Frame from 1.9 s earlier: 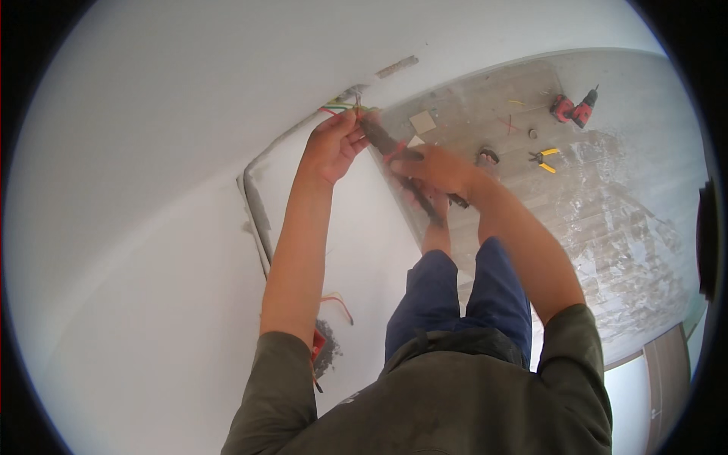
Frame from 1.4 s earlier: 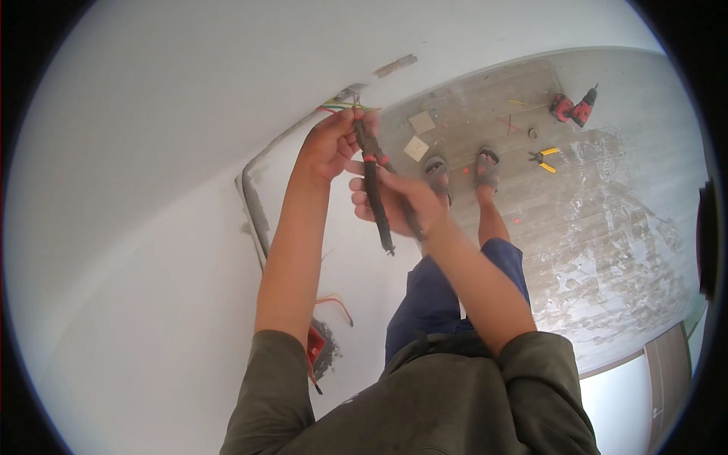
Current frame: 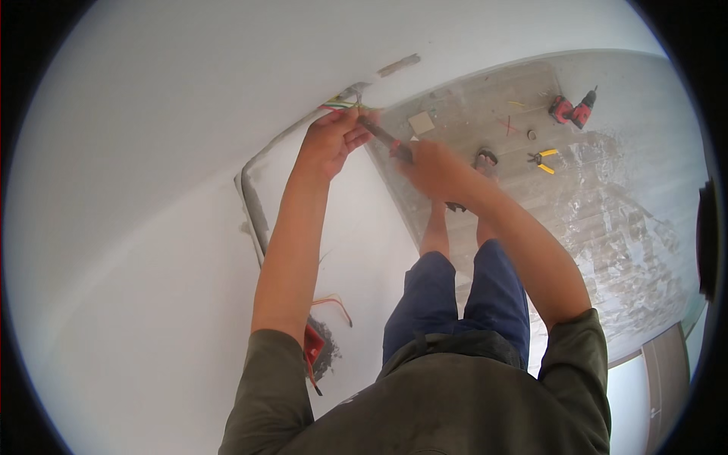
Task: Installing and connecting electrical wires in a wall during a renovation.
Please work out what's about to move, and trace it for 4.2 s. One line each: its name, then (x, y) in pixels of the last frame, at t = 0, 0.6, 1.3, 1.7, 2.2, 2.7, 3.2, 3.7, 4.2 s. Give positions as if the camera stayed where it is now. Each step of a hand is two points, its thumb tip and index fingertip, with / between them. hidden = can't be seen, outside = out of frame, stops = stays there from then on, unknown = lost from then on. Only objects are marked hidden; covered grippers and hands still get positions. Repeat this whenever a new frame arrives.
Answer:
black-handled pliers with red collars: (398, 149) (371, 164) (406, 159) (398, 162) (386, 157) (411, 158) (402, 154) (395, 154) (405, 162)
right hand: (396, 163)/(411, 166) (376, 168)/(361, 176) (403, 180)/(406, 162) (396, 174)/(401, 155) (386, 168)/(375, 178) (405, 174)/(399, 164) (400, 169)/(416, 170) (401, 161)/(383, 180) (400, 178)/(401, 172)

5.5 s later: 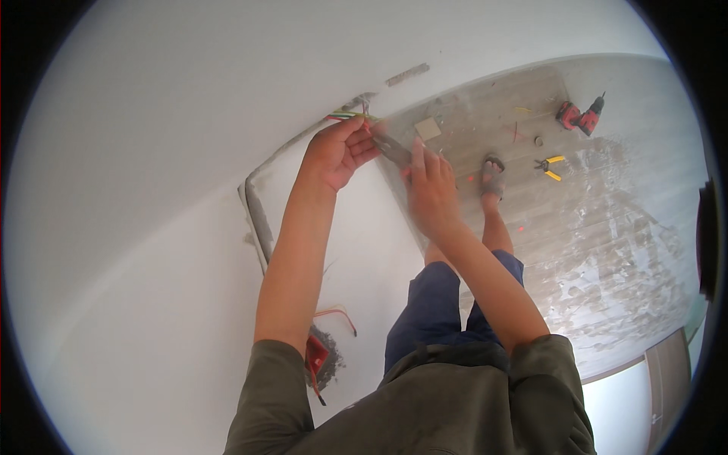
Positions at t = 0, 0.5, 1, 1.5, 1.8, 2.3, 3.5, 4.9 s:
black-handled pliers with red collars: (405, 163) (405, 158) (418, 154) (378, 174) (376, 172) (374, 170) (389, 168) (399, 169)
right hand: (408, 175)/(419, 140) (413, 166)/(412, 134) (418, 176)/(414, 170) (377, 195)/(366, 185) (370, 186)/(362, 190) (368, 177)/(361, 188) (389, 175)/(380, 184) (387, 181)/(396, 193)

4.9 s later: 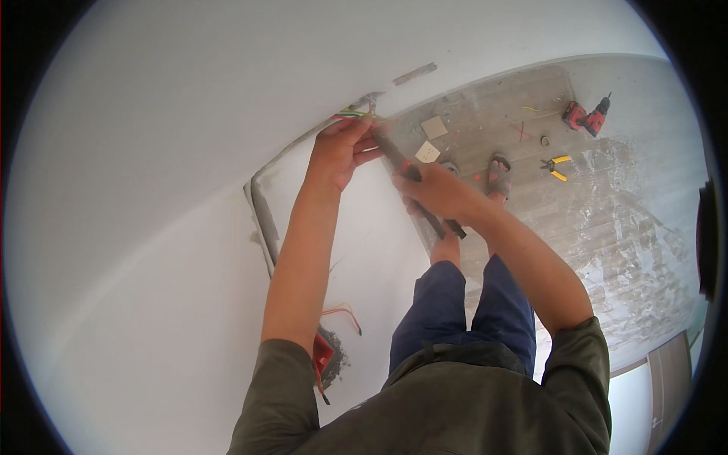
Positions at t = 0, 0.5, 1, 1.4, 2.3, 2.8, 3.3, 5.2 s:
black-handled pliers with red collars: (406, 168) (404, 169) (405, 167) (400, 168) (407, 166) (403, 162) (387, 175) hidden
left hand: (367, 117)/(374, 122) (365, 117)/(374, 122) (365, 117)/(374, 122) (362, 118)/(375, 122) (364, 116)/(370, 115) (364, 117)/(371, 116) (358, 114)/(369, 119) (413, 113)/(410, 117)
right hand: (394, 180)/(402, 192) (400, 182)/(407, 181) (397, 180)/(412, 187) (392, 181)/(401, 193) (404, 184)/(418, 169) (411, 182)/(421, 170) (379, 190)/(378, 192) (533, 169)/(537, 167)

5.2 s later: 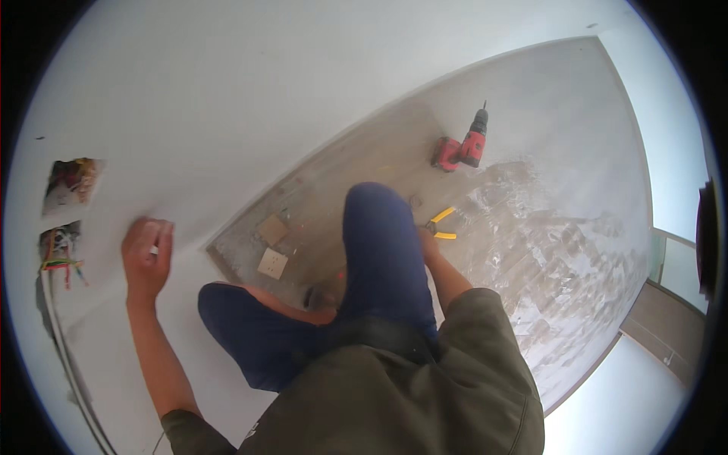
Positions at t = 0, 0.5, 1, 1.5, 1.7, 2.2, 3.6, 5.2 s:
roll of black electrical tape: hidden hidden (391, 138) (236, 216) (227, 226) (199, 249) (184, 253) (186, 246)
left hand: (178, 230)/(176, 235) (169, 214)/(164, 230) (204, 209)/(202, 211) (220, 241)/(212, 212) (222, 250)/(206, 228) (212, 274)/(193, 261) (198, 276)/(179, 282) (197, 270)/(181, 275)
right hand: (408, 239)/(413, 234) (411, 212)/(410, 203) (397, 147)/(396, 155) (244, 223)/(235, 224) (229, 231)/(216, 216) (205, 254)/(183, 230) (183, 266)/(164, 271) (189, 277)/(167, 260)

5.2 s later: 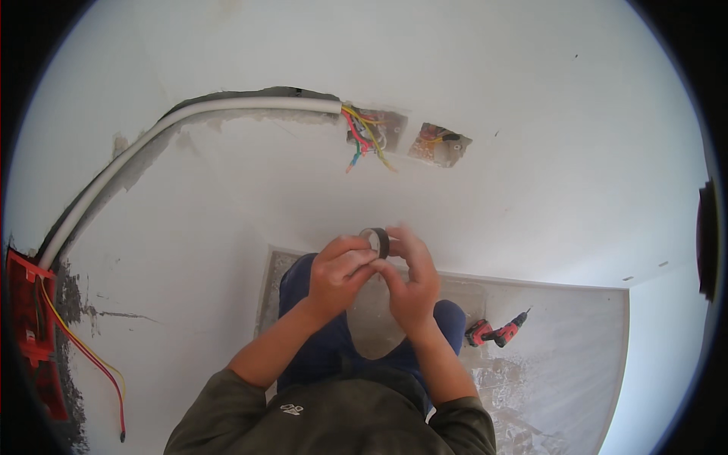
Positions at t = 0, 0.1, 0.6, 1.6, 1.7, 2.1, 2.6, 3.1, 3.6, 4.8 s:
roll of black electrical tape: (374, 242) (372, 243) (369, 248) (387, 233) (386, 231) (375, 229) (381, 188) (379, 185) (364, 185) (369, 191)
left hand: (373, 263)/(370, 254) (374, 263)/(369, 255) (375, 269)/(367, 258) (367, 244)/(373, 232) (355, 238)/(357, 220) (357, 219)/(358, 215) (340, 151)/(340, 162) (348, 151)/(346, 161) (353, 161)/(338, 165) (350, 180)/(360, 171)
right hand: (377, 261)/(390, 238) (380, 259)/(389, 239) (394, 253)/(393, 243) (376, 255)/(388, 231) (375, 255)/(387, 233) (370, 252)/(384, 234) (377, 198)/(386, 185) (377, 193)/(387, 179) (361, 192)/(367, 182) (364, 201)/(375, 192)

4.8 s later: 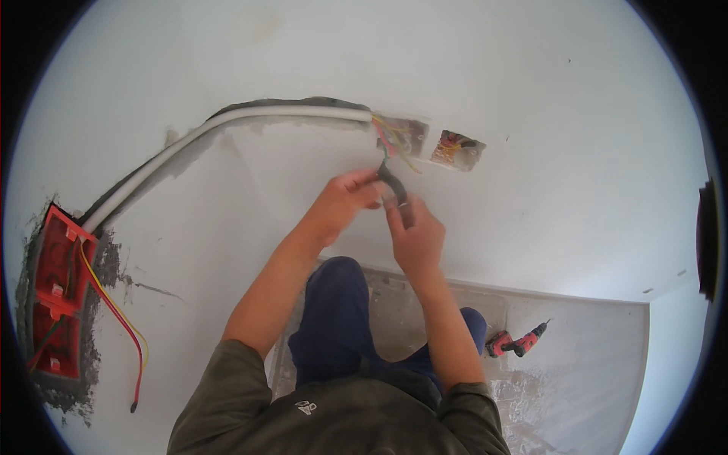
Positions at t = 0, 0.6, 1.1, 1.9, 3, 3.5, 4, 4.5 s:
roll of black electrical tape: (395, 195) (392, 189) (395, 194) (366, 162) (383, 177) (366, 157) (388, 173) (371, 173)
left hand: (378, 184)/(387, 177) (374, 180)/(377, 164) (378, 177)/(388, 173) (377, 176)/(350, 160) (374, 173)/(365, 169) (376, 173)/(366, 166) (364, 169)/(365, 153) (364, 169)/(360, 169)
right hand: (390, 204)/(400, 196) (386, 193)/(399, 163) (393, 207)/(394, 203) (358, 177)/(354, 171) (375, 189)/(386, 181) (374, 197)/(383, 185) (390, 190)/(403, 171) (370, 187)/(367, 186)

